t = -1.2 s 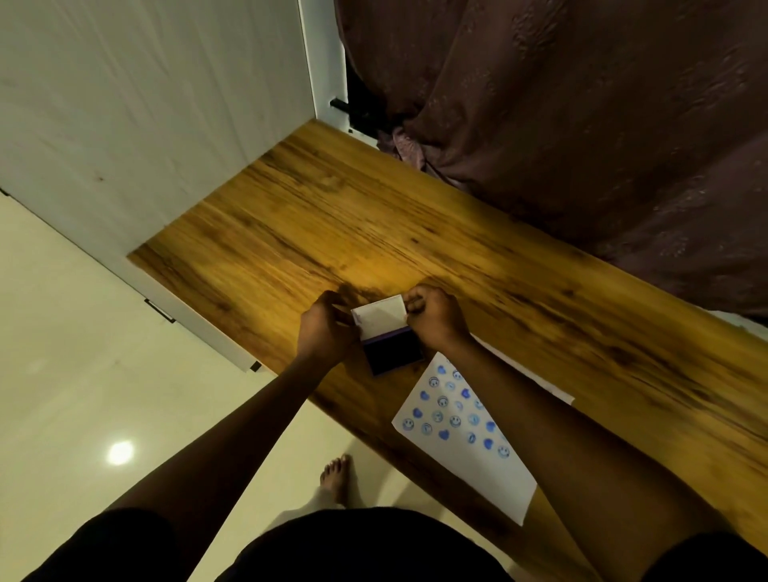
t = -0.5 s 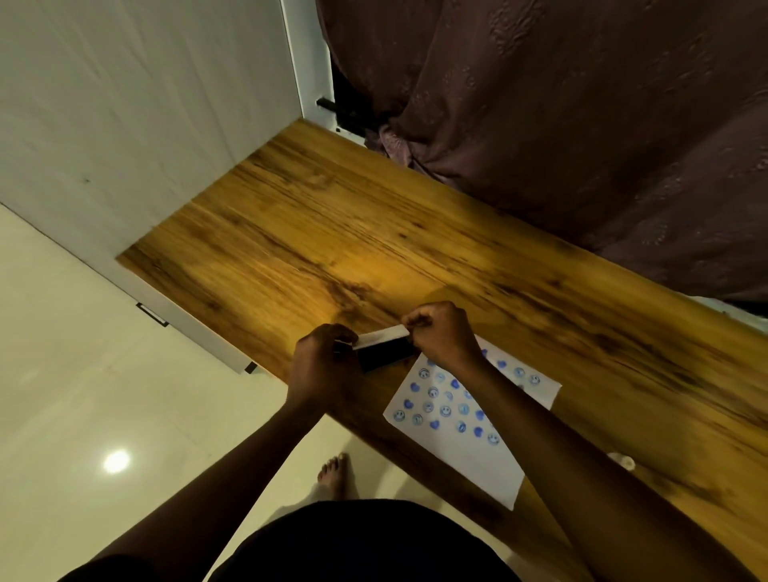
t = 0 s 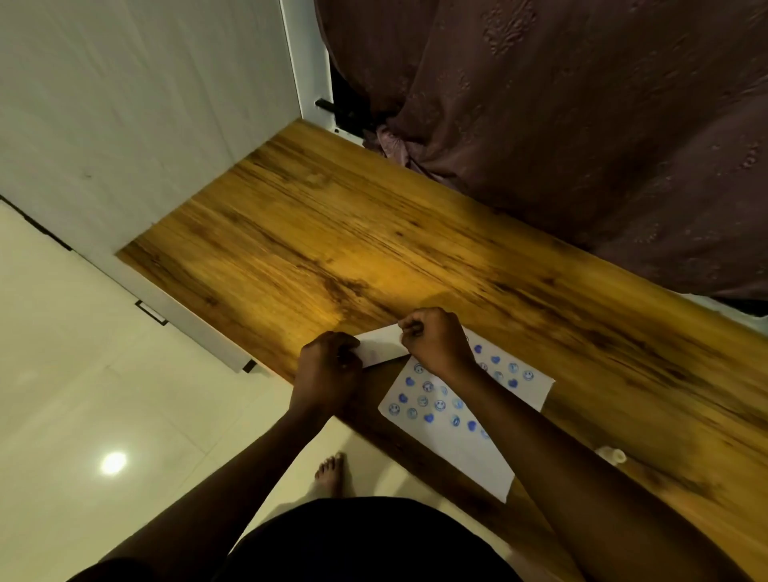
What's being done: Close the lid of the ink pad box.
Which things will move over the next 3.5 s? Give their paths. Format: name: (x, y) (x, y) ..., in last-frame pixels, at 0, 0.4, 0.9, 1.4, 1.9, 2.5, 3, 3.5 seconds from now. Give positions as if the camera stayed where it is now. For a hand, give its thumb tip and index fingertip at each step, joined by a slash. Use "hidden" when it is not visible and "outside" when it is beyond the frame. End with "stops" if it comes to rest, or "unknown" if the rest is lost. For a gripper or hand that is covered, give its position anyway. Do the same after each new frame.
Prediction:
ink pad box with white lid: (380, 346) (378, 346) (379, 347) (380, 347) (402, 326) (545, 337) (607, 390) (606, 394)
left hand: (352, 363)/(355, 343) (368, 365)/(349, 331) (369, 373)/(353, 338) (369, 372)/(355, 335) (375, 331)/(376, 308) (514, 336)/(515, 319) (583, 377)/(582, 367) (583, 380)/(581, 371)
right hand: (404, 335)/(401, 326) (404, 335)/(402, 323) (404, 333)/(404, 325) (404, 334)/(405, 329) (425, 317)/(430, 311) (573, 343)/(578, 340) (632, 402)/(639, 403) (631, 402)/(637, 404)

